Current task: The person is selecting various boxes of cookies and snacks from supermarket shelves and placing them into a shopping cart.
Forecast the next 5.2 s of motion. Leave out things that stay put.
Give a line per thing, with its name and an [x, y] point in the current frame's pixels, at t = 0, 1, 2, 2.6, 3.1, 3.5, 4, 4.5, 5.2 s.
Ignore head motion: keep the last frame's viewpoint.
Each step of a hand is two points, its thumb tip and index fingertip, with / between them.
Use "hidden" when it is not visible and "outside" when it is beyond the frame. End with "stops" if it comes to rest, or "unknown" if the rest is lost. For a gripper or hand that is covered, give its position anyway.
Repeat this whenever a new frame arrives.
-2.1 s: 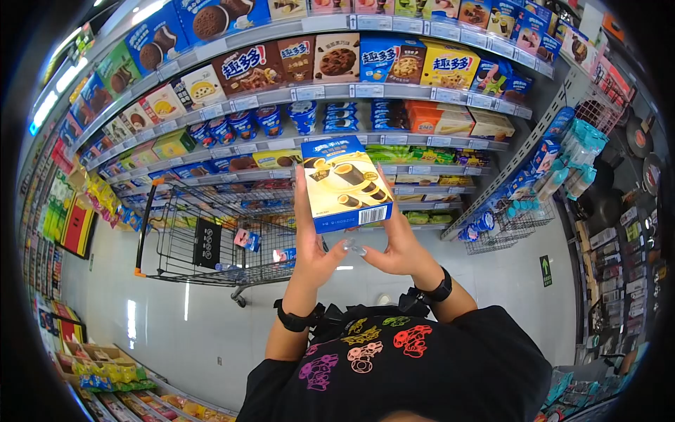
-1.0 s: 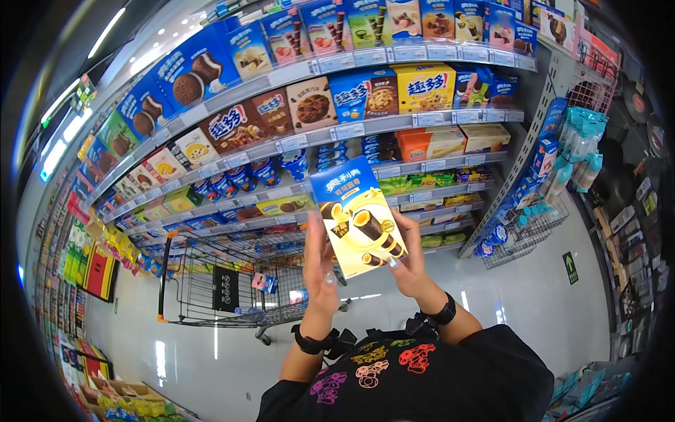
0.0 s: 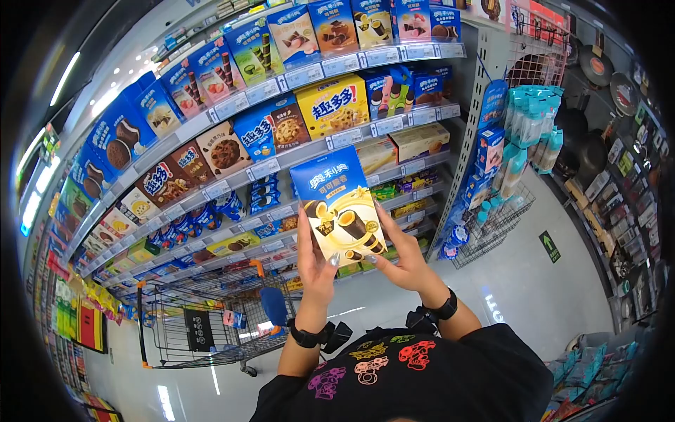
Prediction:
blue and yellow Oreo wafer roll box: [340, 207] [388, 131] [375, 9] [379, 12] stops
left hand: [338, 253]/[300, 207] [400, 181]/[352, 135] [368, 37]/[350, 6] [371, 40]/[355, 8] [370, 40]/[361, 9] [369, 39]/[360, 9] [376, 41]/[358, 8] [376, 42]/[359, 9] [377, 42]/[366, 9]
right hand: [370, 258]/[376, 204] [408, 182]/[425, 128] [387, 29]/[399, 3] [392, 27]/[401, 3] [393, 28]/[399, 7] [393, 27]/[397, 8] [391, 27]/[395, 10] [390, 29]/[397, 7] outside

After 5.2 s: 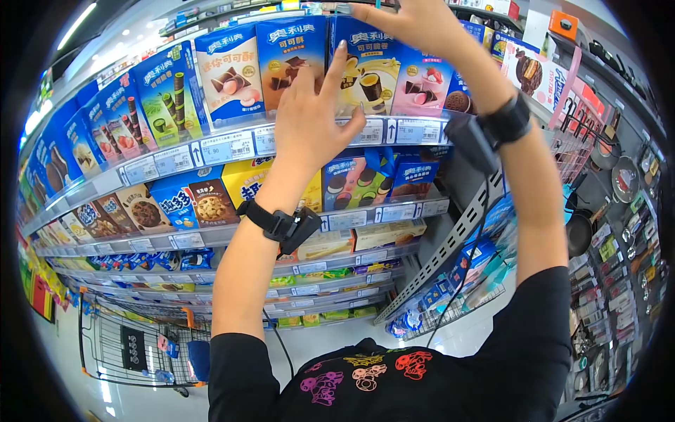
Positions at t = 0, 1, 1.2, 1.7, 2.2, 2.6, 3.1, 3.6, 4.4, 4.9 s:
left hand: [352, 109]/[345, 46] [355, 114]/[347, 51] [356, 116]/[350, 53] [356, 117]/[351, 54] [357, 116]/[354, 54] [356, 116]/[354, 55] [356, 115]/[356, 55] [355, 117]/[355, 56] [359, 113]/[351, 56] [349, 123]/[348, 82]
right hand: [357, 13]/outside [359, 33]/[329, 12] [360, 34]/[332, 12] [365, 39]/[333, 13] [367, 44]/[326, 18] [370, 46]/[322, 18] [370, 46]/[323, 15] [370, 45]/[323, 18] [360, 27]/[344, 15] outside

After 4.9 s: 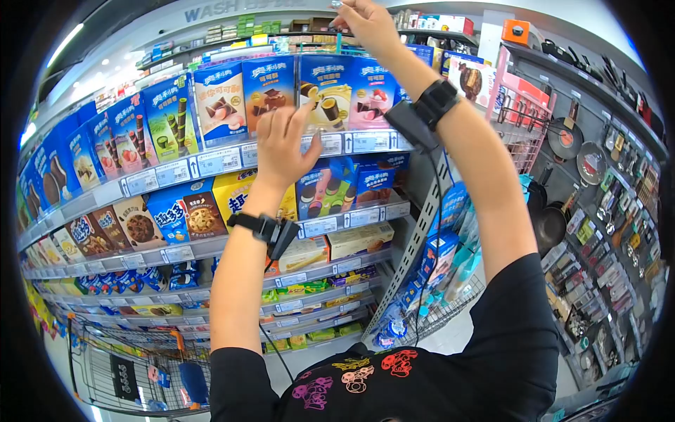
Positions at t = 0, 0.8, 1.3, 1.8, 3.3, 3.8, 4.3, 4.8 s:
blue and pink Oreo strawberry box: hidden [190, 395] [190, 395] [190, 395] [190, 395] [194, 395] [135, 370] [88, 382]
left hand: [314, 135]/[311, 104] [346, 373]/[340, 350] outside/[300, 414] outside [165, 385]/[173, 394] [177, 387]/[188, 394] [137, 379]/[124, 366] [112, 417]/[86, 390]
right hand: [331, 8]/[332, 15] [245, 363]/[230, 354] [213, 405]/[209, 401] outside [201, 382]/[200, 388] [219, 391]/[216, 396] [161, 370]/[158, 380] [114, 364]/[115, 369]

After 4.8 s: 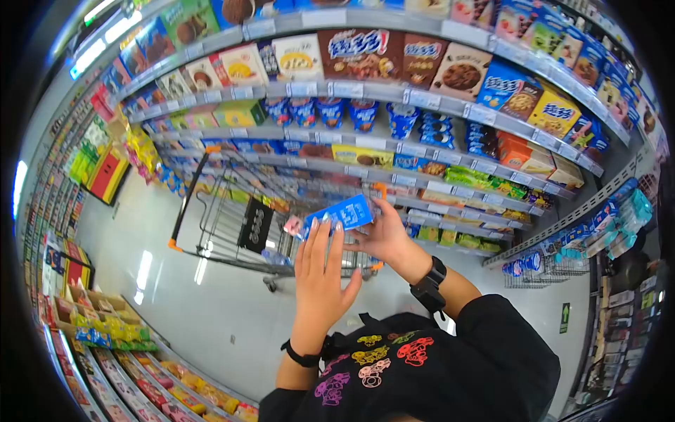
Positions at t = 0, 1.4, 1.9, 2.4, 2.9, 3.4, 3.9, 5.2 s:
blue and pink Oreo strawberry box: [337, 216] [536, 167] [531, 154] [550, 160] [577, 181] [574, 186] [584, 189] [553, 60]
left hand: [354, 272]/[337, 229] [474, 186]/[451, 155] [471, 176]/[448, 150] [492, 181]/[489, 174] [553, 187]/[553, 192] [549, 181]/[553, 192] [558, 201]/[551, 181] [526, 77]/[514, 50]
right hand: [375, 197]/[358, 204] [556, 170]/[534, 144] [544, 169]/[543, 144] [556, 170]/[567, 141] [575, 171]/[563, 170] [583, 183]/[572, 176] [587, 187]/[588, 175] [555, 79]/[548, 73]

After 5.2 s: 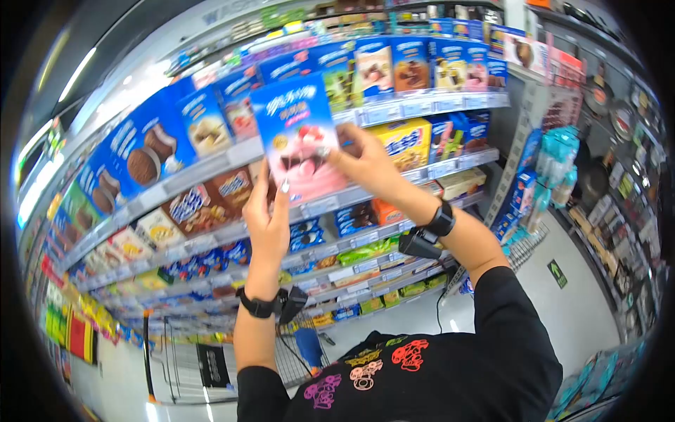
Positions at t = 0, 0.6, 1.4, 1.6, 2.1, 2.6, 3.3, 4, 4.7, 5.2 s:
blue and pink Oreo strawberry box: [299, 139] [415, 159] [510, 104] [503, 77] [496, 66] [491, 70] [487, 65] [486, 65] stops
left hand: [285, 184]/[267, 157] [398, 200]/[385, 160] [491, 142]/[490, 104] [487, 112]/[488, 80] [480, 98]/[483, 66] [478, 100]/[477, 66] [478, 100]/[476, 68] [477, 101]/[472, 72] stops
right hand: [320, 154]/[326, 142] [429, 179]/[433, 159] [491, 119]/[521, 104] [494, 95]/[519, 80] [488, 82]/[508, 73] [482, 80]/[503, 71] [481, 75]/[504, 68] [484, 73]/[504, 68] [480, 76]/[502, 66] [481, 86]/[499, 66]

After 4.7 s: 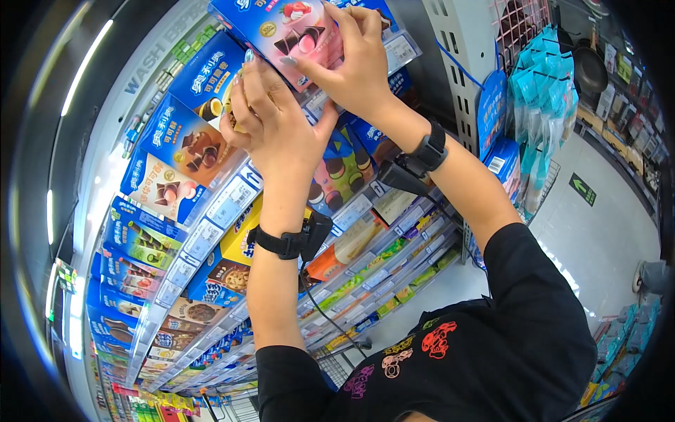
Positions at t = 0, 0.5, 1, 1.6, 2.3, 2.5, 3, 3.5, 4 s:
blue and pink Oreo strawberry box: [285, 30] [284, 31] [281, 31] [282, 33] [286, 43] stops
left hand: [330, 100]/[265, 66] [328, 100]/[263, 68] [328, 98]/[263, 68] [326, 98]/[263, 64] [329, 97]/[257, 60] [327, 97]/[255, 61] [326, 98]/[260, 58] [325, 100]/[299, 54] [327, 99]/[309, 60]
right hand: [297, 60]/outside [311, 76]/[326, 6] [317, 70]/[326, 4] [318, 69]/[328, 9] [314, 77]/[327, 20] [315, 74]/[326, 27] [319, 68]/[328, 28] [324, 64]/[325, 27] [333, 52]/[332, 34]

